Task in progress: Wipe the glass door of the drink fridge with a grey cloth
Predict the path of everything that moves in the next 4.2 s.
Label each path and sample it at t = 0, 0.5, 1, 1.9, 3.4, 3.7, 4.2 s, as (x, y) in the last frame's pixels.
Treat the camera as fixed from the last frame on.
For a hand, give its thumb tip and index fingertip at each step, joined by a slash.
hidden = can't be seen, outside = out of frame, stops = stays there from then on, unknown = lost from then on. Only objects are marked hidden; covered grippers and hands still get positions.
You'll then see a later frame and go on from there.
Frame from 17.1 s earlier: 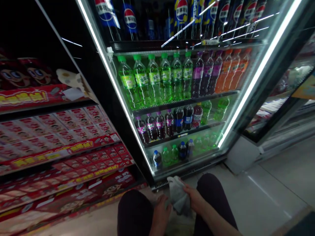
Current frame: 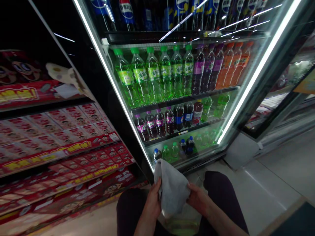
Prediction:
grey cloth: (172, 187) (180, 180) (177, 185) (181, 179) (174, 171) (181, 176) (171, 171)
left hand: (161, 178)/(165, 179) (156, 184)/(156, 175) (150, 180)/(158, 174) (151, 175)/(151, 178) (149, 168)/(146, 165) (148, 169)/(145, 167) (144, 172)/(141, 169)
right hand: (186, 185)/(183, 183) (204, 175)/(202, 172) (204, 175)/(201, 166) (209, 172)/(208, 170) (215, 176)/(207, 166) (226, 174)/(217, 167) (216, 177)/(207, 166)

